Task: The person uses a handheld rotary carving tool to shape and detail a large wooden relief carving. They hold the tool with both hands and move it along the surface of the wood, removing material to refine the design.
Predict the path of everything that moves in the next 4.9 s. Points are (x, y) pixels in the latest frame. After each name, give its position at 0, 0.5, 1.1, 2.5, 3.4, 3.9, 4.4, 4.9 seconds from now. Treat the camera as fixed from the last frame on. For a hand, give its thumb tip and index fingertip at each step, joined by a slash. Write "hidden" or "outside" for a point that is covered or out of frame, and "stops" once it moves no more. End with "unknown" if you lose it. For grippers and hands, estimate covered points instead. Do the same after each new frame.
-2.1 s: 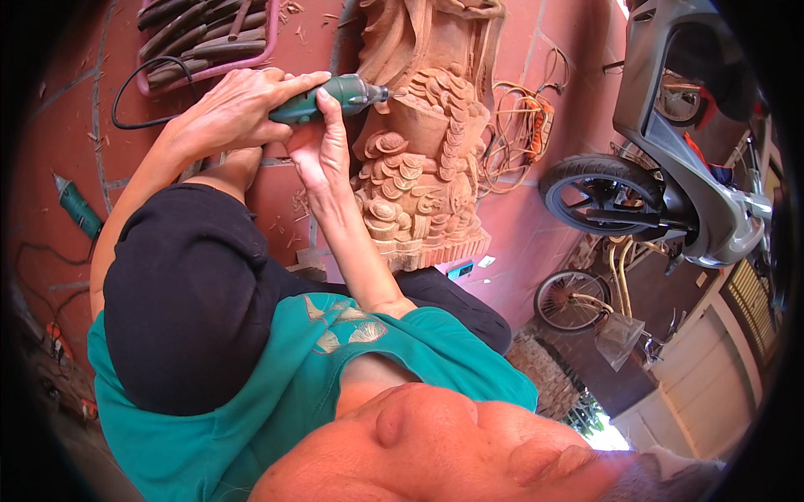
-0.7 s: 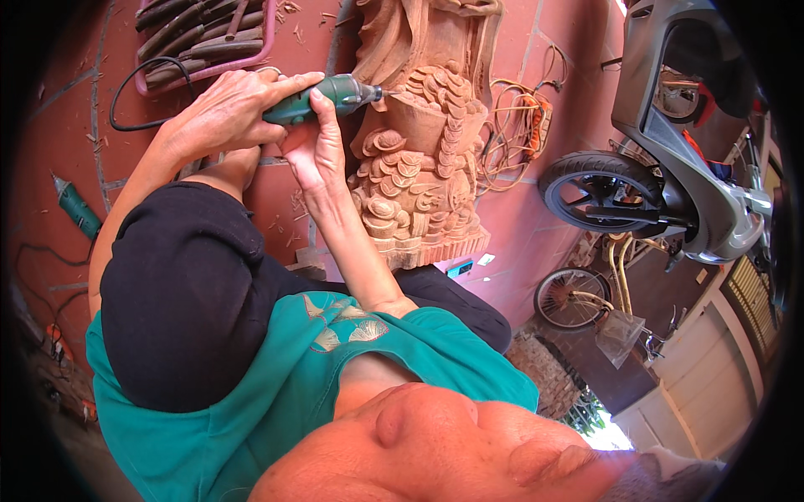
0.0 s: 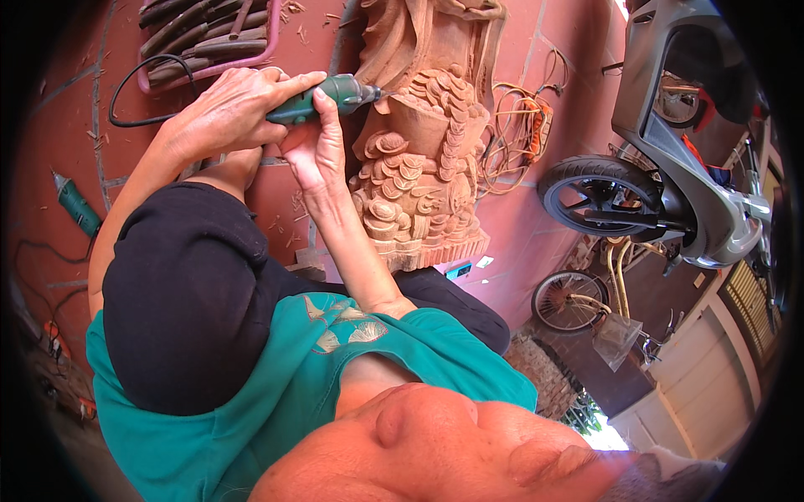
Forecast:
green corded rotary carving tool: (322, 98) (325, 98) (323, 100) (372, 138) (469, 176) (443, 128) (453, 118) (429, 111)
left hand: (270, 124)/(321, 71) (275, 121)/(323, 69) (271, 126)/(321, 71) (296, 199)/(389, 103) (390, 197)/(510, 159) (370, 148)/(479, 100) (393, 137)/(482, 92) (366, 147)/(457, 87)
right hand: (318, 93)/(305, 78) (321, 93)/(305, 76) (318, 95)/(302, 78) (361, 140)/(340, 93) (475, 182)/(470, 143) (449, 127)/(437, 99) (456, 114)/(452, 87) (426, 107)/(418, 68)

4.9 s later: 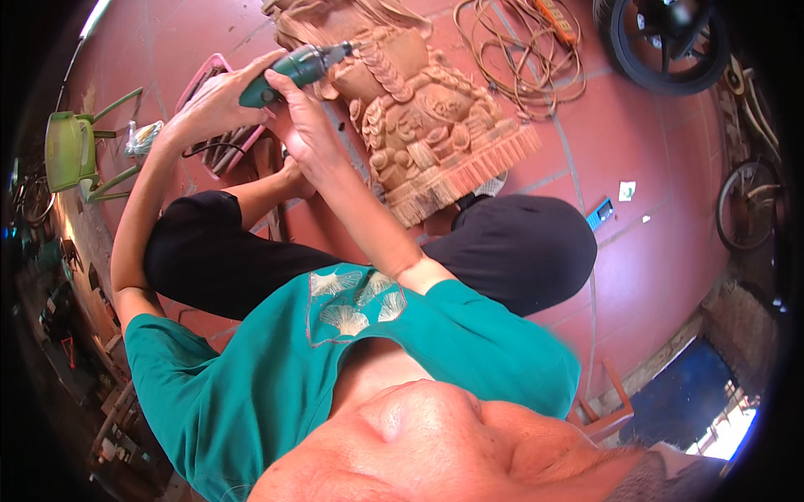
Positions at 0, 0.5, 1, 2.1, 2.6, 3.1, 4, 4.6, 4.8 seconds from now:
green corded rotary carving tool: (293, 73) (301, 62) (311, 57) (331, 46) stops
left hand: (262, 119)/(284, 50) (268, 101)/(293, 37) (277, 92)/(303, 35) (285, 75)/(333, 22) (282, 67)/(334, 20) (281, 70)/(332, 22) (277, 68)/(326, 18) (290, 51)/(334, 15) (283, 57)/(329, 20)
right hand: (273, 75)/(276, 63) (286, 62)/(285, 54) (301, 57)/(292, 55) (333, 40)/(308, 39) (333, 40)/(304, 39) (330, 42)/(302, 40) (329, 39)/(301, 39) (341, 36)/(312, 33) (336, 40)/(306, 38)

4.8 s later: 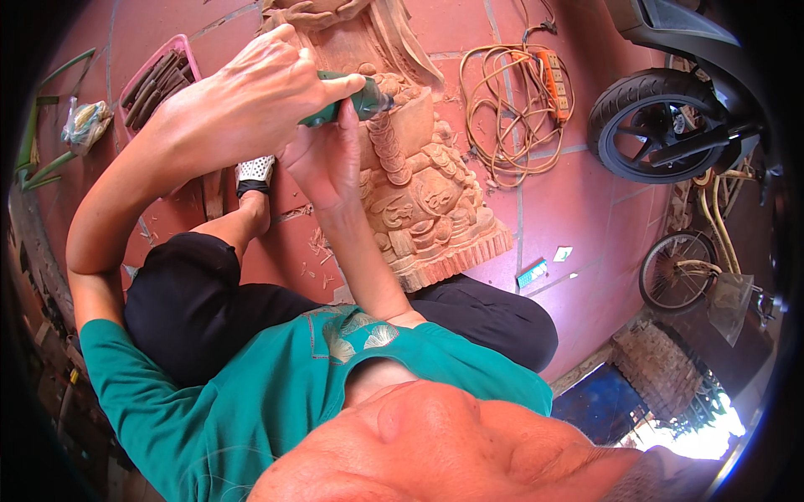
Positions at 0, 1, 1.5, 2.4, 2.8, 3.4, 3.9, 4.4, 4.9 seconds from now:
green corded rotary carving tool: (344, 99) (330, 96) (335, 96) (331, 98) (329, 99) (333, 99) (329, 99) stops
left hand: (279, 108)/(356, 73) (257, 113)/(338, 67) (269, 105)/(350, 68) (261, 116)/(345, 69) (266, 118)/(339, 70) (273, 121)/(345, 69) (269, 127)/(337, 70) (269, 127)/(340, 72) (266, 131)/(327, 71)
right hand: (351, 99)/(309, 74) (335, 92)/(291, 72) (347, 92)/(300, 69) (337, 95)/(296, 73) (328, 97)/(301, 77) (333, 95)/(308, 77) (328, 94)/(301, 79) (327, 97)/(306, 79) (322, 96)/(298, 83)

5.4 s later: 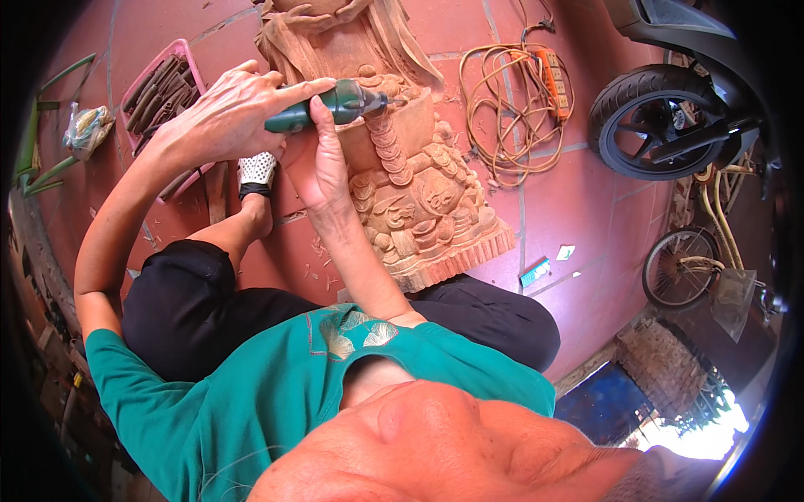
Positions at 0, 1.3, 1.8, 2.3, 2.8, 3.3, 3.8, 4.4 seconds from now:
green corded rotary carving tool: (324, 107) (316, 104) (322, 92) (318, 97) (320, 90) (328, 87) (317, 92) (304, 99)
left hand: (266, 136)/(327, 76) (261, 141)/(320, 74) (269, 130)/(329, 61) (259, 125)/(324, 68) (265, 125)/(327, 61) (273, 117)/(333, 56) (263, 129)/(319, 61) (253, 140)/(304, 72)
right hand: (320, 100)/(300, 86) (310, 98)/(290, 87) (319, 83)/(291, 71) (313, 88)/(289, 76) (319, 82)/(292, 72) (329, 77)/(302, 64) (311, 82)/(287, 73) (296, 93)/(281, 82)

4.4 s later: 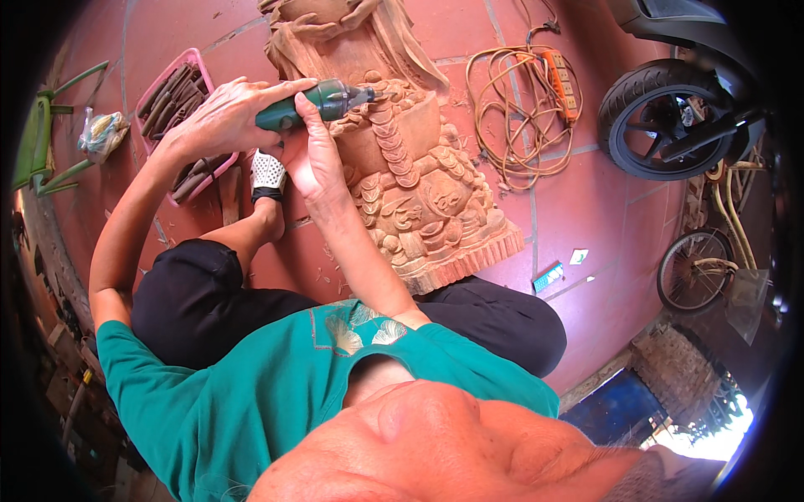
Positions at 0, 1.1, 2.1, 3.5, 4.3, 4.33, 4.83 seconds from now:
green corded rotary carving tool: (312, 104) (314, 104) (305, 109) (328, 97) (339, 104) (341, 104) (351, 96)
left hand: (263, 143)/(311, 78) (270, 142)/(307, 81) (262, 143)/(307, 81) (274, 134)/(328, 70) (282, 126)/(346, 75) (282, 126)/(348, 75) (293, 123)/(354, 68)
right hand: (303, 98)/(290, 88) (304, 100)/(292, 90) (293, 105)/(285, 93) (323, 89)/(301, 79) (337, 95)/(321, 81) (338, 95)/(322, 81) (350, 88)/(330, 74)

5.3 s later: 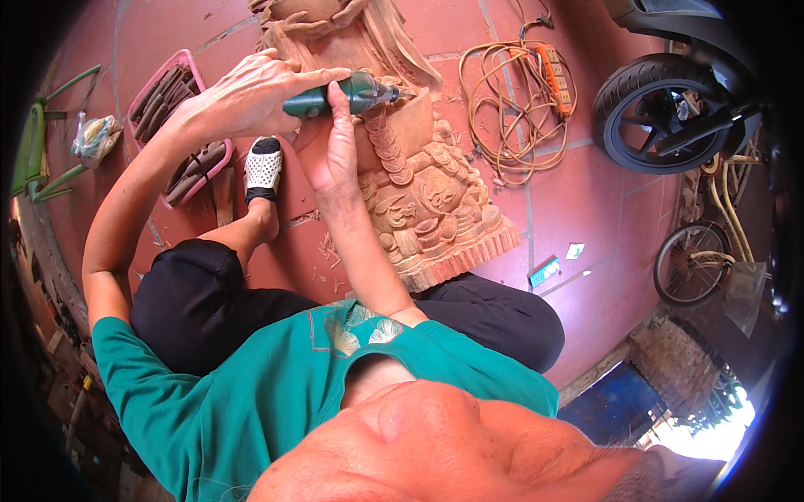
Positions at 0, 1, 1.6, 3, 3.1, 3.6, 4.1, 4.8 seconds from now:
green corded rotary carving tool: (339, 95) (332, 96) (326, 98) (325, 99) (320, 101) (281, 142) (271, 184) (294, 206)
left hand: (279, 121)/(344, 67) (282, 133)/(333, 68) (277, 135)/(327, 71) (275, 134)/(326, 72) (269, 139)/(321, 75) (236, 193)/(283, 106) (221, 226)/(266, 146) (236, 246)/(292, 170)
right hand: (338, 87)/(319, 74) (327, 88)/(312, 77) (319, 91)/(304, 79) (319, 91)/(304, 81) (313, 95)/(298, 82) (269, 133)/(249, 117) (248, 179)/(231, 166) (299, 198)/(260, 180)

